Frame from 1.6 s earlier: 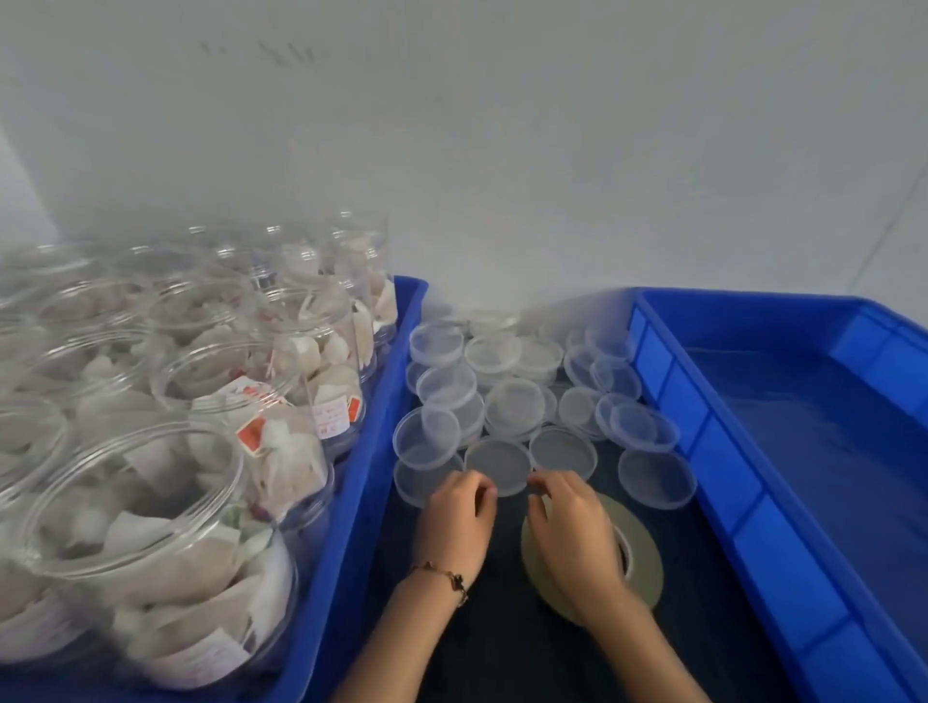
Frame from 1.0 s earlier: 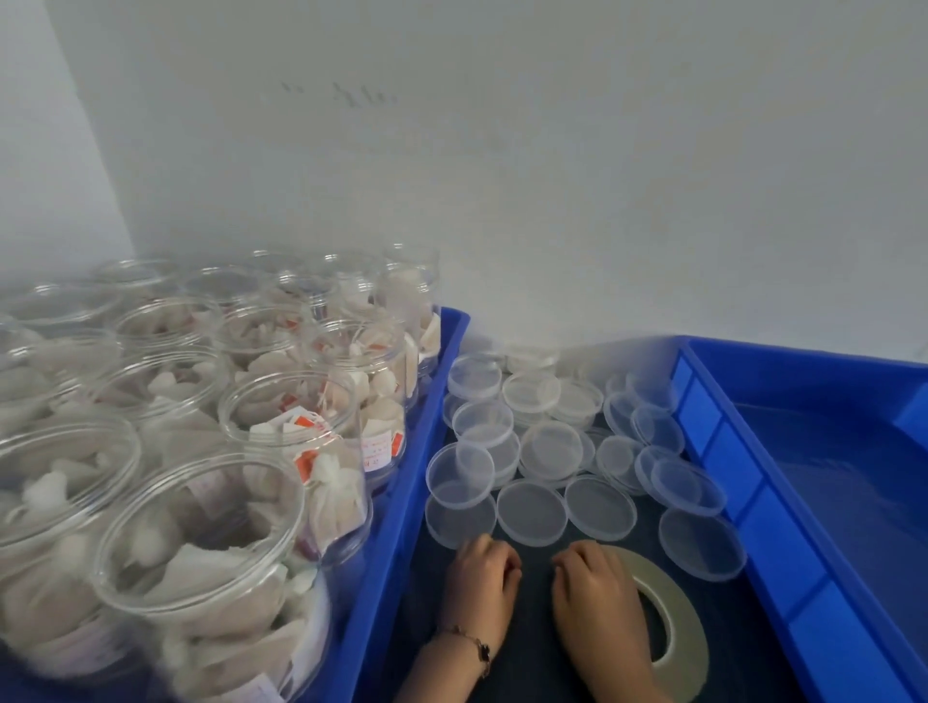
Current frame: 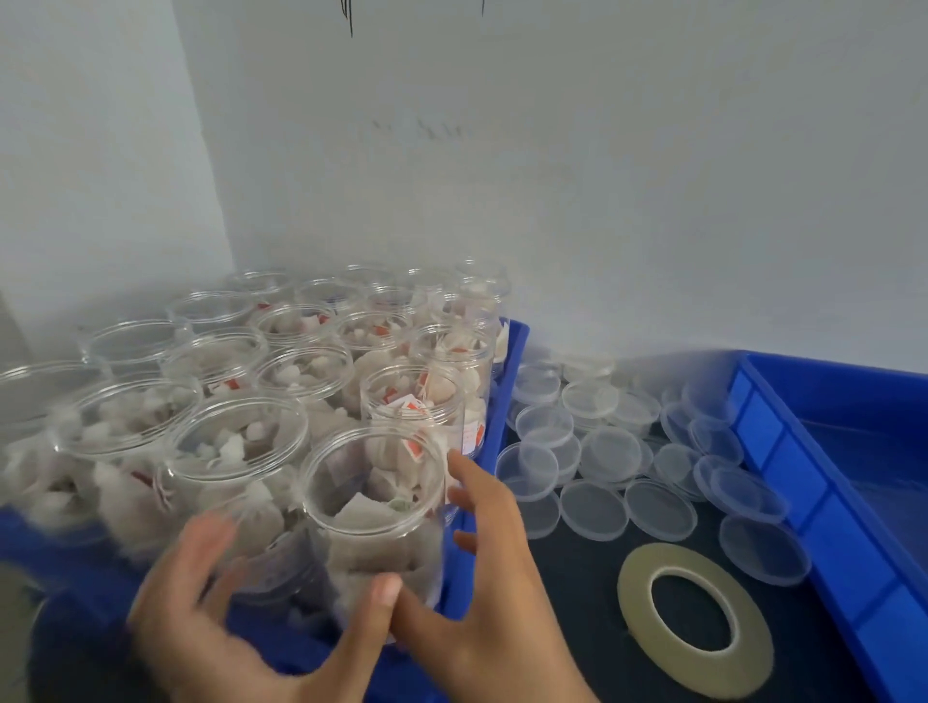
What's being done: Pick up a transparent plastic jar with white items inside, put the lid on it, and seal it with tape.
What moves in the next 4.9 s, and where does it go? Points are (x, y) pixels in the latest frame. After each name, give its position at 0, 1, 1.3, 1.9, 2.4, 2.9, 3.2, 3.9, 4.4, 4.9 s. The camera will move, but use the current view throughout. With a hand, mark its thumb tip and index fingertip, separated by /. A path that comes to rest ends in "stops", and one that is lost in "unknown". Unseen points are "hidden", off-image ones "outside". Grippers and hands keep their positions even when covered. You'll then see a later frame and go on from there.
clear plastic jar of tea bags: (377, 529) (654, 450) (625, 555) (621, 543) (626, 535) (628, 535) (630, 535) (624, 535) (627, 529) (633, 524)
translucent round plastic lid: (661, 510) (661, 510) (661, 510) (661, 510) (659, 504) (663, 472) (628, 494) (623, 499) stops
left hand: (371, 575)/(307, 509) (734, 505)/(608, 381) (684, 602)/(607, 497) (662, 582)/(597, 485) (671, 573)/(596, 486) (672, 574)/(596, 489) (674, 574)/(597, 490) (665, 564)/(600, 491) stops
right hand: (374, 604)/(427, 444) (641, 509)/(703, 418) (619, 600)/(651, 511) (621, 587)/(642, 513) (648, 519)/(653, 524) (664, 416)/(675, 425) (609, 449)/(623, 459) (585, 511)/(586, 456) (626, 535)/(566, 472) (602, 503)/(608, 456)

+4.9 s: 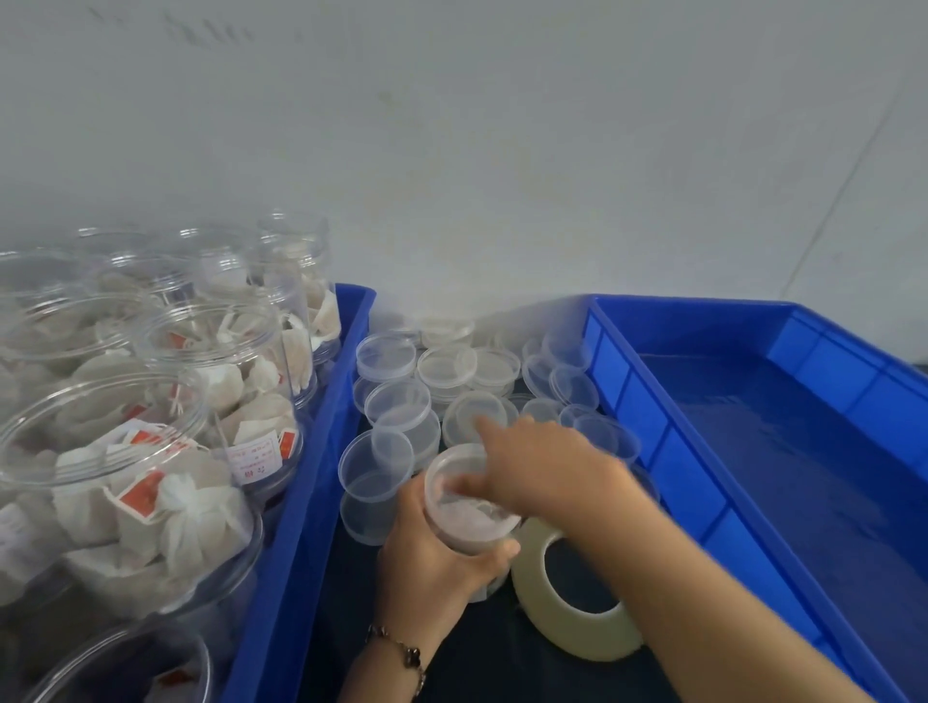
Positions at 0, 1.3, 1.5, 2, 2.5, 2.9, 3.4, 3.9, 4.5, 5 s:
clear plastic jar of tea bags: (473, 528) (458, 542) (456, 544) (454, 541) (483, 524) (473, 529) stops
translucent round plastic lid: (473, 493) (453, 494) (449, 497) (449, 487) (481, 486) (472, 488) stops
roll of yellowish clear tape: (586, 583) (586, 583) (586, 583) (586, 583) (586, 583) (606, 552) (604, 539) (631, 569) (595, 594) (610, 536)
right hand: (449, 497)/(456, 437) (404, 531)/(390, 467) (412, 494)/(407, 473) (401, 493)/(406, 449) (527, 653)/(542, 556) (612, 501)/(595, 507) (607, 501)/(583, 515) (567, 563)/(579, 546) (558, 608)/(539, 502) (532, 548)/(537, 452)

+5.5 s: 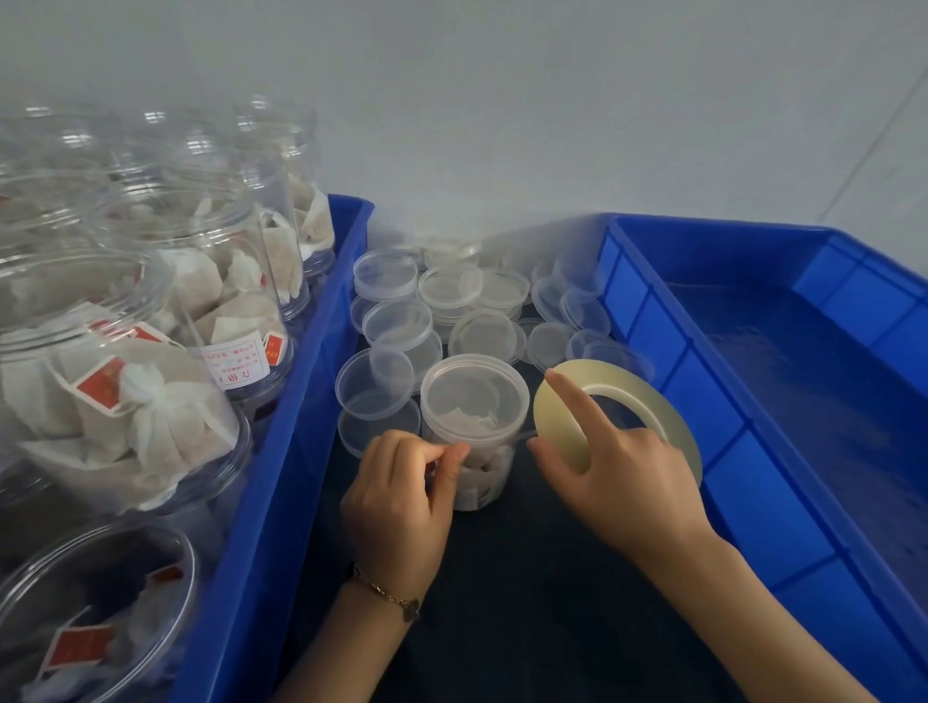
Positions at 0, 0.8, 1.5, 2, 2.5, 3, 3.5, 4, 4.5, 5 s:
clear plastic jar of tea bags: (474, 435) (474, 435) (476, 430) (496, 445) (501, 443) (506, 467) (480, 474) (475, 473) (493, 475) (486, 442)
translucent round plastic lid: (474, 396) (474, 396) (479, 362) (498, 367) (500, 365) (517, 405) (479, 401) (472, 402) (484, 406) (478, 388)
roll of yellowish clear tape: (618, 432) (614, 427) (609, 384) (599, 362) (587, 363) (588, 409) (559, 406) (588, 412) (591, 425) (603, 416)
left hand: (461, 441)/(435, 462) (509, 484)/(406, 386) (507, 431)/(446, 362) (512, 438)/(484, 386) (507, 428)/(491, 385) (512, 434)/(507, 397) (422, 390)/(501, 411) (415, 389)/(489, 409) (423, 395)/(468, 419) (539, 424)/(475, 384)
right hand: (536, 445)/(548, 360) (531, 439)/(549, 352) (575, 397)/(559, 359) (600, 373)/(574, 366) (574, 369)/(563, 367) (543, 404)/(544, 406) (531, 416)/(529, 374) (579, 461)/(542, 407) (541, 427)/(530, 351) (545, 430)/(533, 337)

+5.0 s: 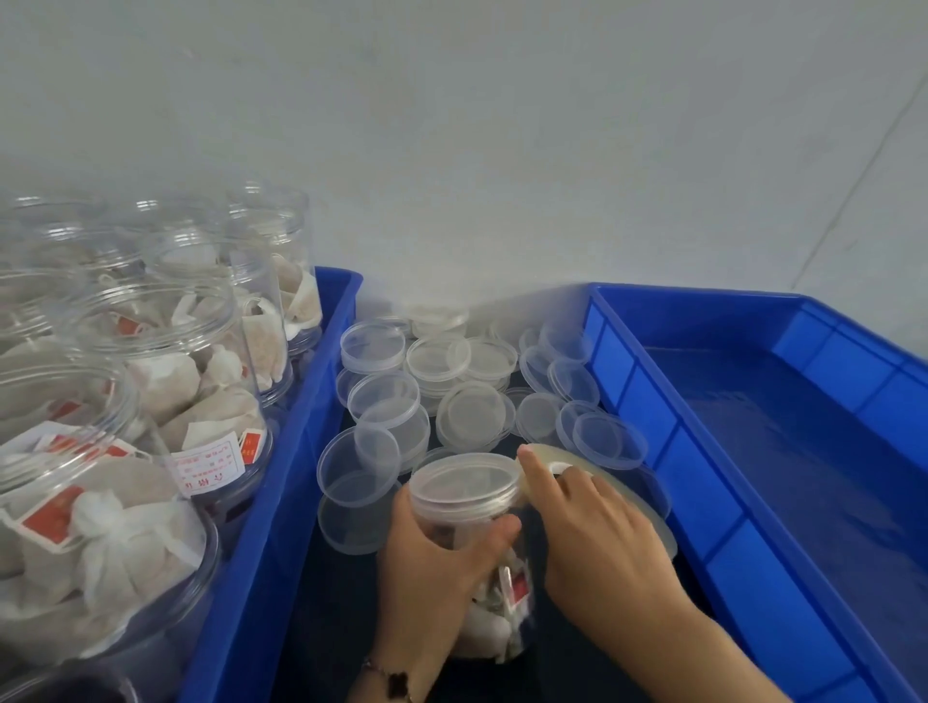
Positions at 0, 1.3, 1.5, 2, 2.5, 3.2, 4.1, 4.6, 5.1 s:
clear plastic jar of tea bags: (474, 558) (454, 578) (469, 575) (496, 573) (502, 559) (477, 520) (472, 560) (468, 570) (463, 579)
translucent round plastic lid: (465, 486) (444, 481) (452, 469) (476, 464) (505, 464) (476, 452) (464, 465) stops
roll of yellowish clear tape: (597, 506) (629, 402) (621, 408) (559, 441) (575, 463) (564, 472) (591, 455) (576, 459) hidden
left hand: (531, 526)/(463, 472) (445, 523)/(476, 511) (440, 518)/(501, 498) (437, 536)/(516, 506) (467, 493)/(495, 470) (534, 489)/(467, 434) (455, 495)/(497, 494) unknown
right hand: (537, 522)/(521, 423) (631, 459)/(578, 394) (610, 433)/(560, 371) (530, 448)/(510, 414) (546, 452)/(530, 409) (534, 463)/(553, 364) (548, 465)/(552, 407) (549, 471)/(547, 432) (527, 467)/(493, 431)

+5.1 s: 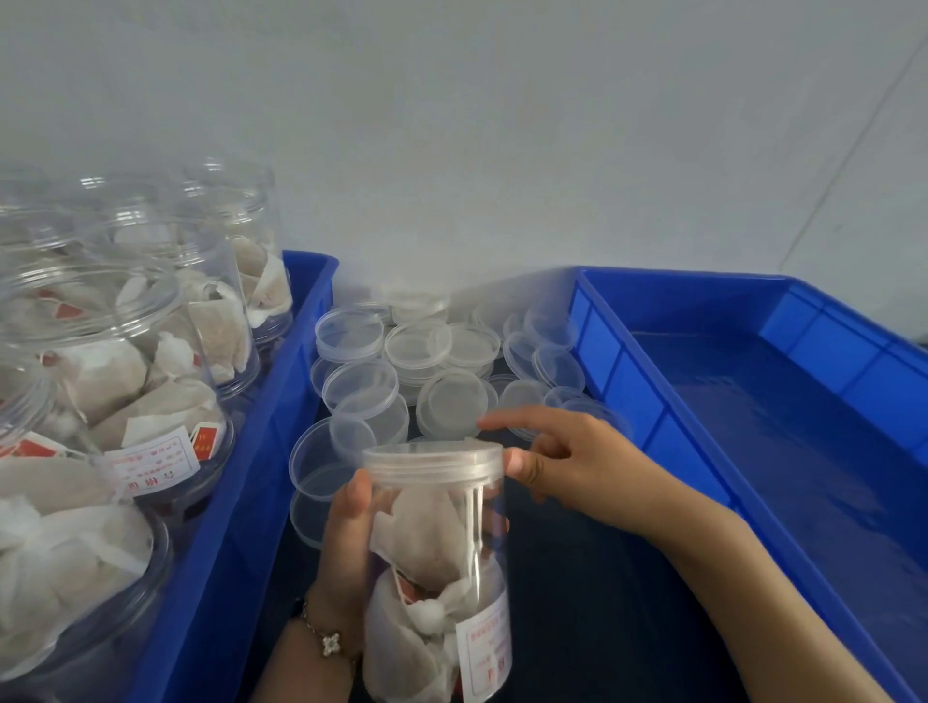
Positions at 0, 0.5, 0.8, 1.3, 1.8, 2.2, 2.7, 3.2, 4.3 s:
clear plastic jar of tea bags: (436, 577) (440, 537) (448, 544) (454, 537) (453, 530) (441, 505) (445, 510) (446, 510) (398, 498)
translucent round plastic lid: (434, 462) (450, 450) (444, 483) (458, 488) (454, 481) (442, 456) (450, 463) (450, 464) (393, 441)
roll of yellowish clear tape: hidden hidden hidden (572, 508) (578, 454) (571, 443) (569, 456) (558, 421) (542, 479)
left hand: (392, 486)/(460, 472) (434, 436)/(406, 389) (492, 539)/(447, 399) (531, 506)/(504, 418) (513, 504)/(495, 425) (501, 473)/(482, 410) (505, 486)/(486, 421) (507, 481)/(488, 414) (451, 463)/(438, 392)
right hand: (501, 458)/(469, 420) (505, 458)/(469, 420) (500, 489)/(467, 430) (517, 503)/(513, 494) (517, 483)/(529, 491) (524, 467)/(535, 475) (515, 471)/(533, 483) (505, 432)/(510, 431) (472, 556)/(467, 486)

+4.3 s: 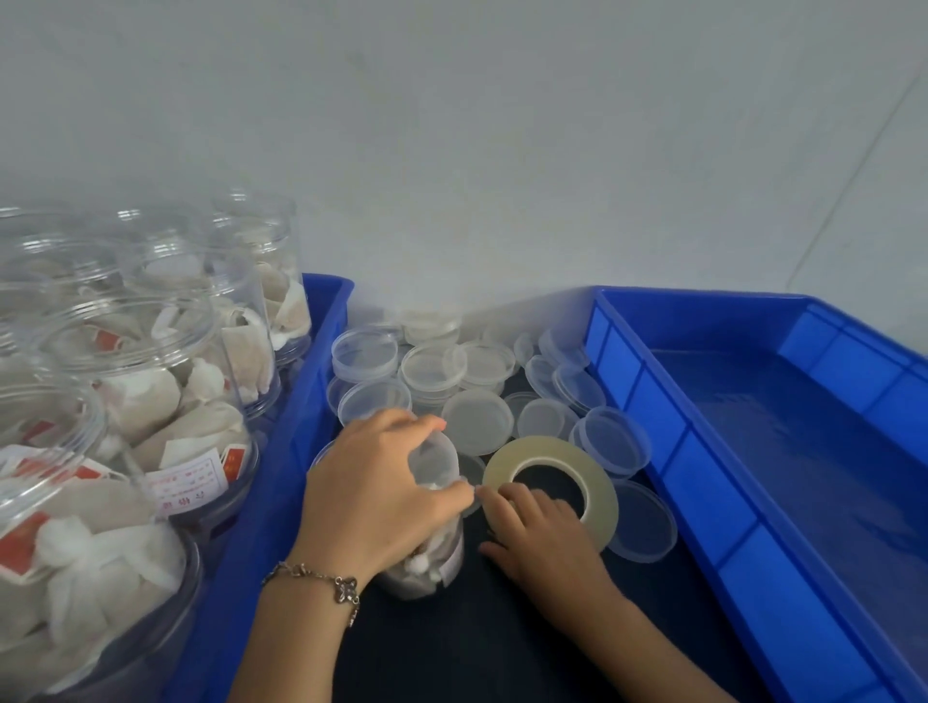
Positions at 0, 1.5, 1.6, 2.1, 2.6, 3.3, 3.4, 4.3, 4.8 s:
clear plastic jar of tea bags: (416, 519) (466, 538) (471, 537) (492, 546) (493, 545) (672, 279) (708, 229) (636, 320) (637, 314)
translucent round plastic lid: (410, 462) (454, 465) (458, 465) (475, 467) (476, 469) (691, 215) (734, 173) (637, 297) (642, 295)
left hand: (467, 484)/(453, 414) (507, 496)/(482, 407) (509, 495)/(486, 407) (517, 506)/(507, 416) (515, 511)/(517, 419) (706, 218)/(647, 186) (708, 192)/(679, 143) (623, 311)/(621, 292) (570, 317)/(560, 292)
right hand: (486, 576)/(481, 505) (494, 492)/(493, 482) (500, 490)/(499, 490) (520, 474)/(512, 478) (552, 463)/(553, 447) (623, 273)/(721, 181) (681, 210)/(768, 144) (623, 317)/(654, 297) (612, 309)/(623, 291)

